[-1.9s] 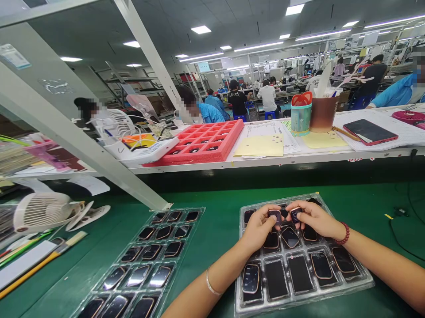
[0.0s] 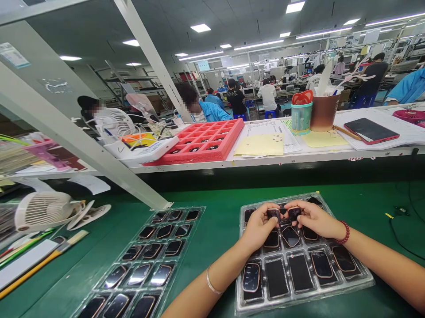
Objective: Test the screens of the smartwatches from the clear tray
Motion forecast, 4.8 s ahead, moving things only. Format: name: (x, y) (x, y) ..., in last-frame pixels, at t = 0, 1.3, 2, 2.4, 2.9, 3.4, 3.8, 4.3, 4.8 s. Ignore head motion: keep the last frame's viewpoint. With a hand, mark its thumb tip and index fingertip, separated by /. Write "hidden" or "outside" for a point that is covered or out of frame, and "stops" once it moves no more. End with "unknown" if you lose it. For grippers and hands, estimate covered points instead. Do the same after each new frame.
right hand: (296, 220)/(285, 211) (297, 218)/(286, 210) (296, 221)/(285, 209) (297, 223)/(285, 212) (296, 221)/(285, 211) (297, 224)/(284, 211) (296, 223)/(285, 211) (295, 221)/(286, 215) (294, 215)/(288, 218)

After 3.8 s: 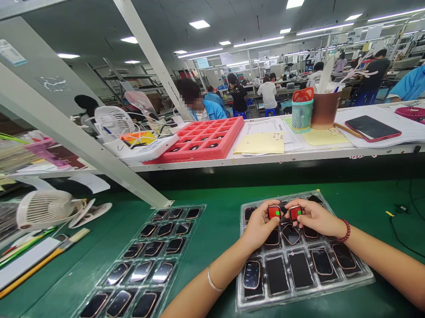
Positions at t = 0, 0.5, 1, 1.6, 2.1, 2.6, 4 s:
left hand: (281, 220)/(280, 204) (282, 219)/(280, 208) (281, 213)/(281, 213) (279, 213)/(280, 205) (281, 219)/(281, 204) (281, 219)/(282, 202) (281, 220)/(280, 205)

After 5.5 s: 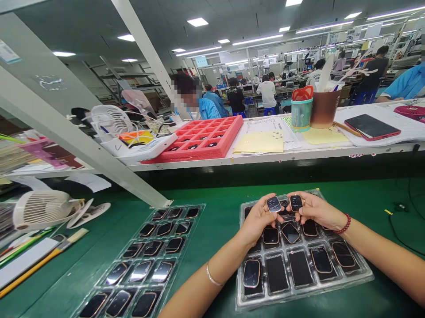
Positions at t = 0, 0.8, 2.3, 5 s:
rose-gold smartwatch: (274, 204) (278, 211) (277, 215) (276, 202)
rose-gold smartwatch: (296, 202) (299, 209) (298, 212) (297, 207)
left hand: (281, 214)/(276, 196) (283, 216)/(282, 203) (283, 216)/(284, 210) (285, 207)/(281, 198)
right hand: (297, 213)/(288, 197) (297, 218)/(291, 208) (295, 217)/(288, 211) (304, 201)/(286, 199)

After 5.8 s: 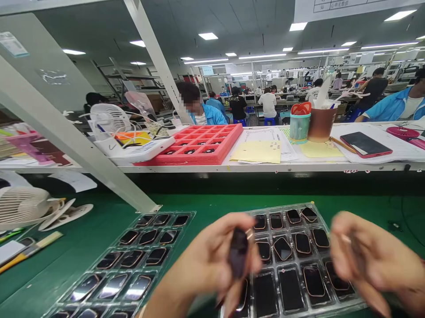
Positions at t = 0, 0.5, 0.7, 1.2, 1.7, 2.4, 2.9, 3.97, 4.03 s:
rose-gold smartwatch: (239, 252) (256, 236) (268, 224) (268, 221) (272, 216) (275, 224) (274, 223) (266, 227) (265, 235)
rose-gold smartwatch: (357, 254) (305, 223) (293, 216) (290, 219) (286, 215) (285, 222) (284, 222) (291, 226) (293, 230)
left hand: (247, 267)/(262, 221) (245, 264)/(261, 223) (277, 220)/(277, 214) (274, 226)/(274, 215) (272, 218)/(272, 202) (277, 227)/(275, 212) (277, 227)/(276, 213) (271, 225)/(272, 220) (272, 235)/(272, 233)

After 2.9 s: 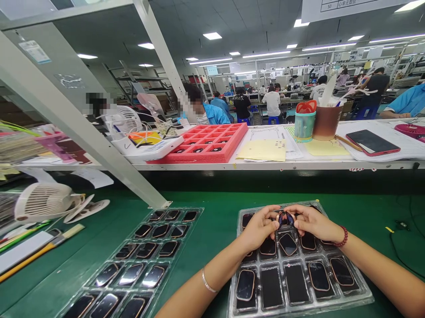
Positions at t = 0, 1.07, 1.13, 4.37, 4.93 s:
rose-gold smartwatch: (280, 219) (272, 221) (271, 227) hidden (269, 285)
rose-gold smartwatch: (290, 218) (296, 221) (298, 225) hidden (296, 284)
rose-gold smartwatch: (319, 276) (319, 276) (319, 276) hidden (282, 223)
rose-gold smartwatch: (342, 271) (342, 271) (342, 271) hidden (304, 222)
left hand: (282, 223)/(281, 210) (277, 220)/(277, 216) (277, 230)/(278, 228) unknown
right hand: (292, 224)/(285, 213) (293, 220)/(289, 218) (293, 229)/(291, 229) unknown

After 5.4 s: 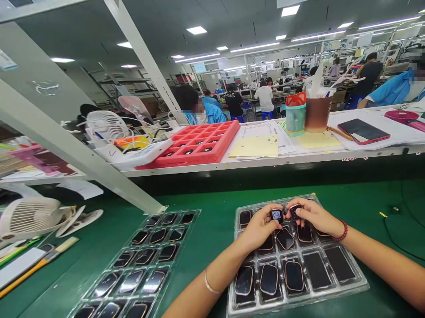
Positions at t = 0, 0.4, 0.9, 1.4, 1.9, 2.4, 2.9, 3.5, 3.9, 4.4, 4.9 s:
left hand: (280, 224)/(283, 209) (281, 215)/(282, 210) (282, 216)/(283, 211) (283, 217)/(285, 214) (279, 218)/(281, 211) (281, 222)/(281, 208) (279, 223)/(280, 204) (282, 218)/(284, 212) (280, 219)/(283, 212) stops
right hand: (294, 212)/(288, 210) (293, 215)/(286, 210) (292, 215)/(286, 212) (292, 213)/(286, 213) (294, 216)/(286, 211) (293, 222)/(283, 213) (295, 222)/(284, 211) (293, 217)/(285, 216) stops

